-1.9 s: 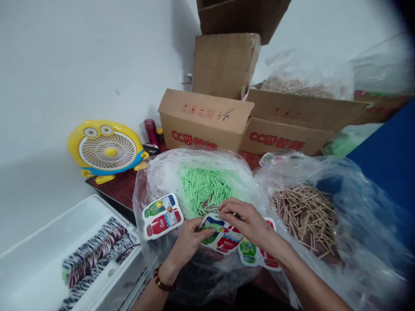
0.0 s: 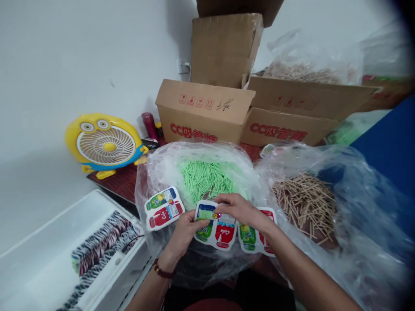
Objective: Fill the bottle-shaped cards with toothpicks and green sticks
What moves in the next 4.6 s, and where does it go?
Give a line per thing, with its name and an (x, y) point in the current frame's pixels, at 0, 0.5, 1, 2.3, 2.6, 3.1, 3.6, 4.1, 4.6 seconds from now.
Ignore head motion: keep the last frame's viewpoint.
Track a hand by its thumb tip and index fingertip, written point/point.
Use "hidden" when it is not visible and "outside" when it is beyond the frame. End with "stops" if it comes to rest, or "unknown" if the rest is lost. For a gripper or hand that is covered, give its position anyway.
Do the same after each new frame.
bottle-shaped cola card pouch: (216, 225) (232, 233) (254, 249) (252, 250) (259, 255) (254, 255) (259, 258) (260, 260) (261, 261)
bunch of green sticks: (206, 215) (221, 217) hidden hidden hidden hidden hidden hidden hidden
bunch of tan toothpicks: hidden hidden hidden hidden hidden (292, 203) (314, 212) (313, 220) (311, 216)
left hand: (211, 222)/(211, 215) (234, 224)/(231, 211) (264, 237)/(255, 235) (260, 241)/(252, 239) (267, 244)/(259, 242) (260, 243)/(254, 243) (267, 246)/(261, 245) (266, 248)/(260, 246) (269, 248)/(261, 245)
right hand: (217, 209)/(215, 208) (238, 218)/(240, 219) unknown

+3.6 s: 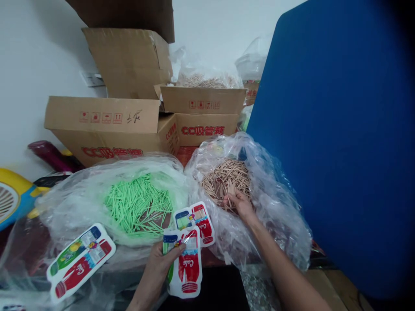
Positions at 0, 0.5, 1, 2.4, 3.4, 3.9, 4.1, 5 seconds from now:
bottle-shaped cola card pouch: (182, 262) (185, 263) (185, 264) (193, 264) (187, 235) (182, 237) (180, 236) (172, 244)
bunch of tan toothpicks: (231, 191) (233, 198) (230, 196) (214, 217) (196, 220) (191, 223) (189, 225) (182, 228)
left hand: (187, 245)/(186, 246) (188, 247)/(188, 247) (190, 247)/(188, 245) (198, 246)/(198, 241) (191, 228)/(192, 220) (188, 231)/(187, 221) (185, 231)/(185, 221) (178, 234)/(179, 226)
right hand: (228, 194)/(227, 195) (229, 198)/(228, 198) (228, 197)/(228, 200) (211, 215)/(209, 212) (193, 225)/(192, 218) (189, 229)/(188, 221) (188, 235)/(185, 223) (185, 239)/(184, 233)

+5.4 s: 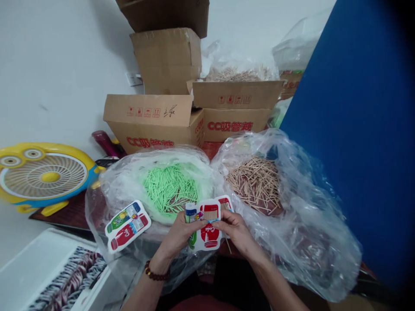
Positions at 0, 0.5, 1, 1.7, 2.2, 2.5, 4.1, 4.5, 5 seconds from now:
bottle-shaped cola card pouch: (204, 225) (203, 225) (214, 216) (221, 221) stops
bottle-shaped cola card pouch: (128, 225) (128, 225) (128, 225) (128, 225) (128, 225) (128, 225) (123, 219) (114, 210) (126, 235)
bunch of tan toothpicks: (211, 215) (212, 215) (219, 204) (224, 210) hidden hidden hidden hidden hidden
left hand: (209, 221)/(209, 215) (203, 220)/(203, 216) (211, 212)/(209, 205) (212, 221)/(214, 205) (149, 214)/(147, 206) (131, 215)/(127, 208) (119, 206)/(120, 205) (110, 200)/(109, 201) (116, 223)/(121, 217)
right hand: (214, 223)/(211, 218) (212, 224)/(209, 217) (231, 243)/(229, 244) (258, 196)/(260, 199) (195, 217)/(195, 220) (181, 210)/(182, 210) (171, 204)/(173, 205) (170, 207)/(171, 208) (168, 207)/(168, 211)

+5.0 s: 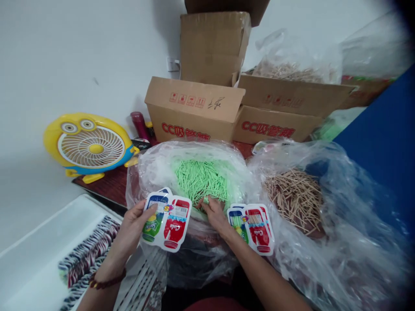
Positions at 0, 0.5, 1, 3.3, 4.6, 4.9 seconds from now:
bottle-shaped cola card pouch: (166, 221) (181, 249) (181, 254) (218, 265) (215, 231) (217, 231)
bunch of green sticks: (206, 200) (213, 192) hidden (228, 206) (210, 214) (207, 220)
left hand: (159, 207)/(160, 202) (178, 225)/(178, 225) (178, 228)/(178, 231) (206, 231)/(202, 244) (201, 215)/(205, 219) (212, 227)/(213, 217)
right hand: (202, 201)/(200, 205) (210, 186)/(209, 189) (212, 190)/(205, 190) (230, 197)/(225, 200) (221, 217)/(215, 215) (222, 215)/(215, 211)

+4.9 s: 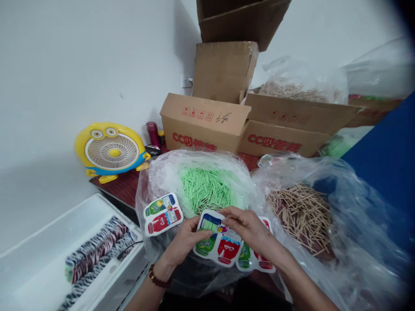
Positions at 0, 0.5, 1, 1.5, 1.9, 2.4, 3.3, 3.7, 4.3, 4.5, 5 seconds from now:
bottle-shaped cola card pouch: (219, 238) (221, 237) (222, 231) (223, 233) (224, 238) (223, 240) (243, 261) (253, 263) (247, 253) (247, 256) (247, 264)
left hand: (214, 233)/(215, 224) (215, 231)/(216, 225) (213, 228)/(215, 224) (218, 232)/(218, 223) (216, 232)/(217, 226) (215, 236)/(218, 232) (250, 252)/(242, 247) (261, 251)/(252, 250) (256, 248)/(246, 244) (256, 248)/(246, 245) (255, 252)/(248, 250)
right hand: (224, 222)/(218, 218) (225, 220)/(224, 224) (226, 214)/(227, 219) (228, 214)/(229, 219) (228, 215)/(228, 219) (230, 217)/(230, 221) (246, 241)/(251, 247) (291, 210)/(285, 212) (264, 204)/(266, 199) (268, 205)/(268, 202) (304, 224)/(297, 226)

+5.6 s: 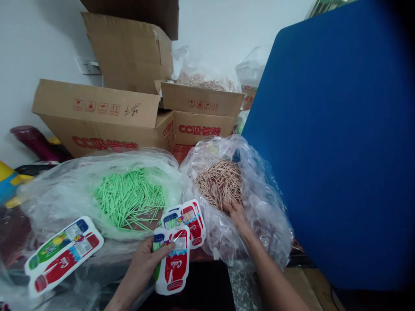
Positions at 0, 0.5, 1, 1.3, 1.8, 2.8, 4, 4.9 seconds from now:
bottle-shaped cola card pouch: (172, 259) (173, 262) (179, 261) (180, 263) (187, 256) (199, 219) (198, 207) (183, 230)
bunch of tan toothpicks: (229, 203) (230, 202) (235, 200) (231, 203) (202, 210) (207, 207) (204, 197) (188, 218)
left hand: (177, 243)/(175, 243) (176, 246)/(174, 245) (184, 246)/(184, 243) (186, 245)/(187, 242) (192, 242)/(193, 233) (203, 208)/(204, 206) (197, 201)/(194, 194) (170, 222)/(162, 203)
right hand: (224, 201)/(224, 205) (225, 203)/(225, 204) (237, 192)/(236, 192) (233, 192)/(233, 192) (204, 203)/(202, 202) (209, 185)/(201, 186) (203, 204)/(201, 197) (190, 218)/(192, 219)

